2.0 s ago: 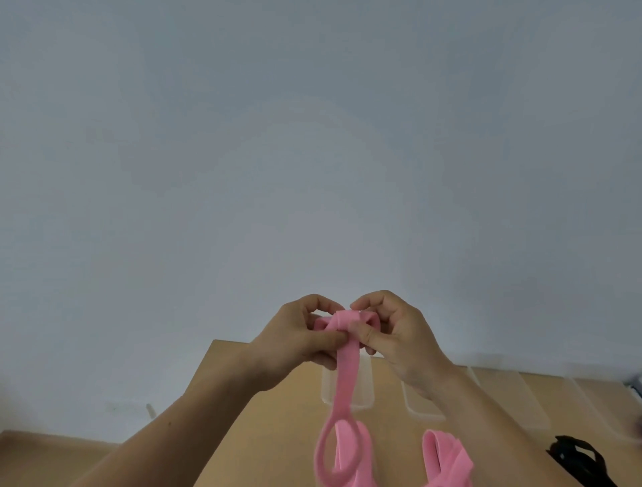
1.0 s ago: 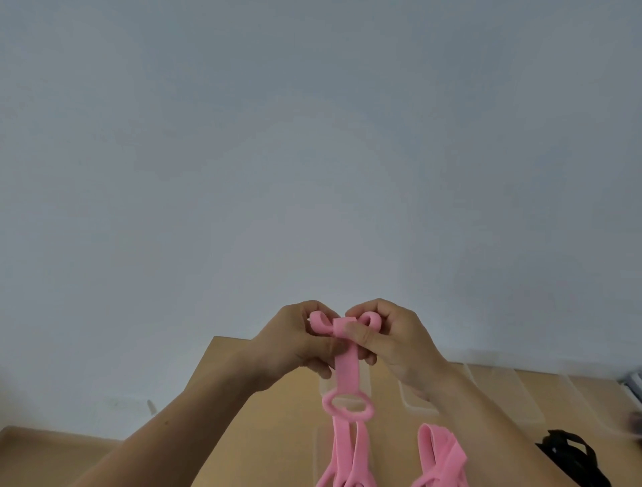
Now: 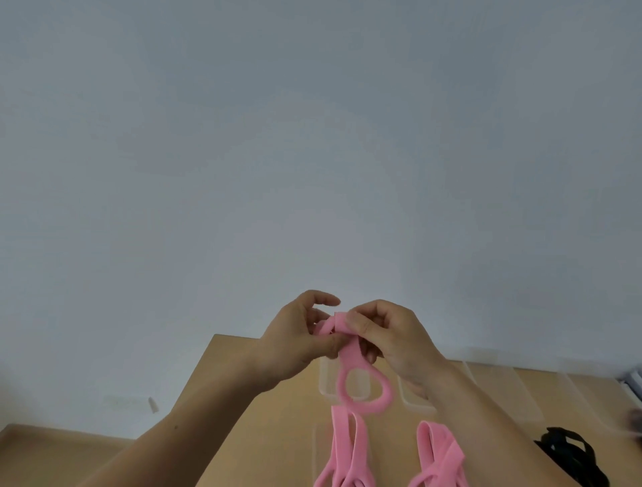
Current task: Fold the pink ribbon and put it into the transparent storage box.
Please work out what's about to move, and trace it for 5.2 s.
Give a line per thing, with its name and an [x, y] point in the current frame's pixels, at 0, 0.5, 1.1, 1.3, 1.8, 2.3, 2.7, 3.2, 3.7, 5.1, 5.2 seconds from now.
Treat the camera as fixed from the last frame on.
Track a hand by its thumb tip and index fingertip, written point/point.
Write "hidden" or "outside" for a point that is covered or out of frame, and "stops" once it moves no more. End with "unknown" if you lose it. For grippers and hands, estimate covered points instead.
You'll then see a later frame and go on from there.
pink ribbon with loop ends: [349, 349] [346, 352] [347, 331] [347, 325] [343, 329] [351, 332] [357, 322] [342, 330] [341, 334] [370, 341] [366, 347]
left hand: [349, 340]/[340, 309] [344, 329]/[343, 323] [350, 341]/[344, 309] [348, 341]/[345, 331] [344, 338]/[339, 320] [344, 331]/[343, 315] [348, 330]/[342, 321] [339, 314]/[341, 311] [335, 313]/[341, 322] [357, 327]/[354, 332] [351, 330]/[353, 342]
right hand: [344, 316]/[347, 322] [341, 338]/[345, 316] [347, 319]/[352, 323] [344, 329]/[350, 317] [351, 321]/[352, 313] [351, 334]/[352, 315] [359, 319]/[365, 308] [339, 322]/[344, 311] [360, 337]/[353, 322] [379, 344]/[375, 334] [368, 367]/[364, 336]

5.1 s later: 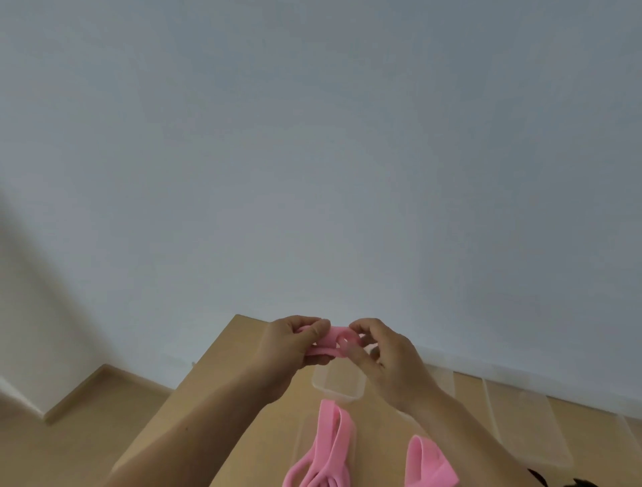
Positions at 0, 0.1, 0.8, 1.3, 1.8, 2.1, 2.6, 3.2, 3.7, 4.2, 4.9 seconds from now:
pink ribbon with loop ends: [334, 340] [331, 346] [340, 343] [341, 348] [342, 352] [346, 346] [347, 346] [348, 345] [345, 354] stops
pink ribbon with loop ends: [339, 447] [339, 447] [339, 447] [339, 447] [339, 447] [339, 447] [339, 447] [339, 447] [339, 447] [333, 468] [326, 424]
left hand: [326, 324]/[327, 329] [323, 327]/[328, 339] [322, 334]/[326, 330] [329, 345]/[333, 339] [329, 345]/[332, 338] [331, 362]/[341, 349] [326, 365]/[334, 355] [332, 351]/[346, 338] [306, 410]/[314, 391] [306, 430]/[319, 412] [295, 400]/[308, 371]
right hand: [341, 345]/[346, 334] [326, 367]/[335, 335] [355, 362]/[352, 349] [358, 367]/[354, 357] [359, 364]/[353, 357] [354, 362]/[353, 355] [354, 365]/[356, 359] [354, 358]/[355, 345] [337, 423]/[339, 420] [336, 463]/[339, 479] [321, 400]/[317, 409]

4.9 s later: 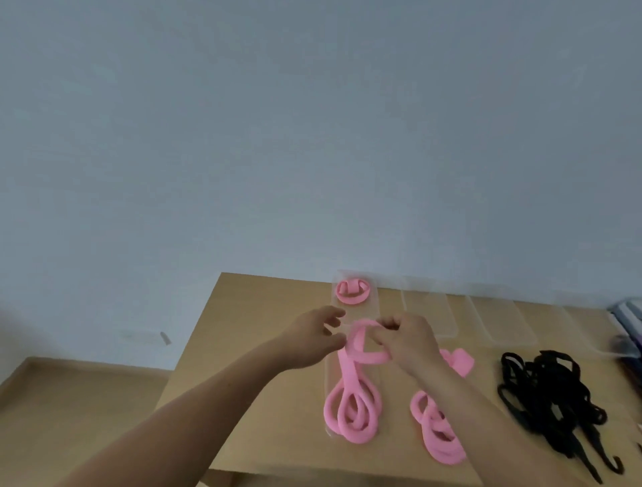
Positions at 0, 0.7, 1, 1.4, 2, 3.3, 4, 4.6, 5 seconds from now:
pink ribbon with loop ends: [367, 351] [352, 287] [353, 294] [362, 296] [358, 297] [362, 304] [349, 289] [359, 291] [353, 305]
left hand: [344, 335]/[344, 309] [352, 242]/[362, 241] [369, 243]/[364, 246] [368, 219]/[371, 242] [381, 250]/[370, 249] [372, 247]/[362, 244] [356, 248]/[351, 247] [359, 253]/[353, 256] [365, 248]/[358, 248]
right hand: [368, 331]/[369, 338] [401, 208]/[388, 234] [382, 208]/[369, 216] [374, 234]/[373, 216] [384, 238]/[387, 238] [376, 238]/[377, 243] [368, 252]/[362, 244] [367, 249]/[370, 239] [370, 252]/[367, 244]

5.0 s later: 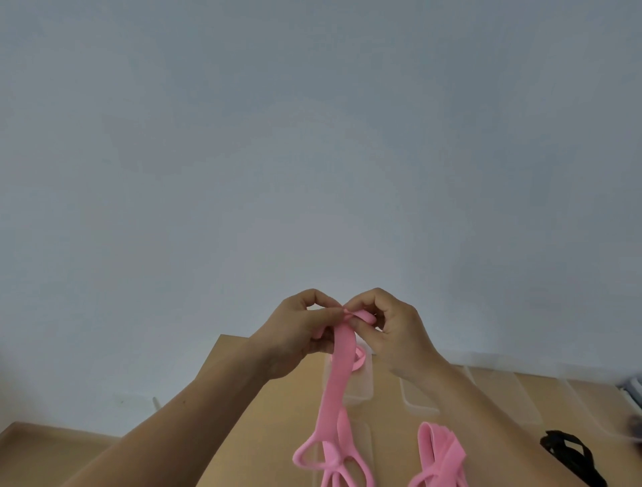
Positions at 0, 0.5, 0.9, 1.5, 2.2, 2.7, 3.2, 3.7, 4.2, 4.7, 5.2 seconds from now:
pink ribbon with loop ends: [340, 372] [345, 345] [343, 372] [337, 347] [344, 358] [341, 359] [346, 357] [341, 348] [344, 344] stops
left hand: [344, 315]/[339, 315] [346, 325]/[333, 297] [342, 330]/[336, 319] [338, 327]/[333, 314] [348, 317]/[346, 324] [339, 326]/[335, 316] [344, 329]/[337, 319] [343, 332]/[341, 316] [343, 339]/[337, 322] [342, 324]/[339, 314] [350, 335]/[339, 312]
right hand: [350, 320]/[347, 312] [350, 318]/[347, 310] [344, 322]/[343, 310] [341, 312]/[343, 305] [341, 322]/[348, 309] [341, 313]/[341, 317] [341, 324]/[346, 309] [346, 309]/[346, 312] [338, 320]/[346, 315] [343, 333]/[348, 309] [348, 310]/[349, 327]

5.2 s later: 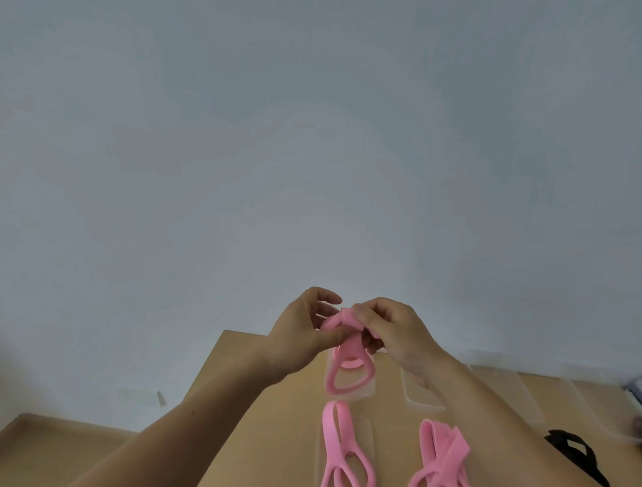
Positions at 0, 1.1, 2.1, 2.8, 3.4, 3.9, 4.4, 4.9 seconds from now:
pink ribbon with loop ends: [349, 343] [339, 334] [342, 331] [328, 327] [338, 374] [346, 361] [342, 365] [353, 365]
left hand: [352, 330]/[341, 307] [342, 342]/[338, 329] [337, 317]/[333, 307] [323, 322]/[318, 324] [337, 364]/[333, 369] [326, 359]/[322, 349] [327, 363]/[327, 355] [345, 358]/[343, 355]
right hand: [351, 305]/[352, 323] [335, 326]/[342, 316] [342, 326]/[344, 310] [333, 328]/[338, 316] [343, 388]/[345, 368] [357, 380]/[360, 366] [357, 380]/[354, 363] [353, 373]/[355, 359]

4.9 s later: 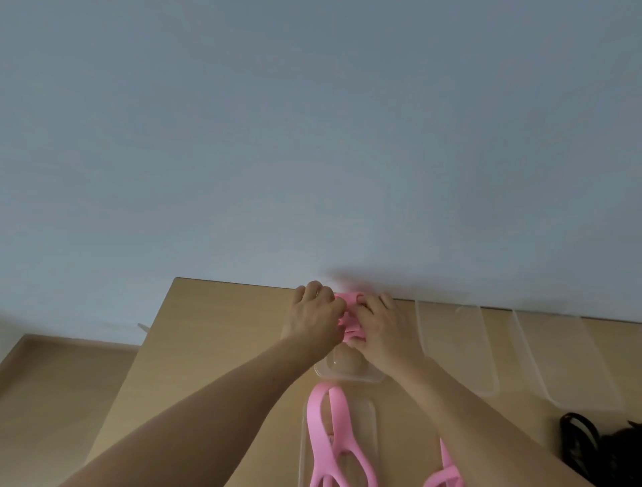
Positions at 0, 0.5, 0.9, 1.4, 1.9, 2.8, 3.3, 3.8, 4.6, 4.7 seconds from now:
pink ribbon with loop ends: [351, 326] [348, 325] [346, 325] [342, 345] stops
pink ribbon with loop ends: [328, 440] [328, 440] [328, 440] [328, 440] [330, 453] [317, 472] [343, 454] outside [375, 472] outside
left hand: [340, 319]/[338, 311] [344, 326]/[339, 313] [338, 328]/[339, 312] [318, 360]/[323, 328] [304, 455]/[314, 422] [322, 393]/[348, 394] [341, 375]/[348, 374] [340, 389]/[354, 412] [361, 474]/[347, 424] outside/[351, 466]
right hand: [351, 338]/[355, 317] [362, 336]/[361, 321] [357, 333]/[355, 313] [356, 382]/[353, 360] outside [415, 347]/[380, 387] [399, 324]/[379, 380] [358, 406]/[368, 400] [382, 451]/[391, 479] [383, 449]/[385, 481]

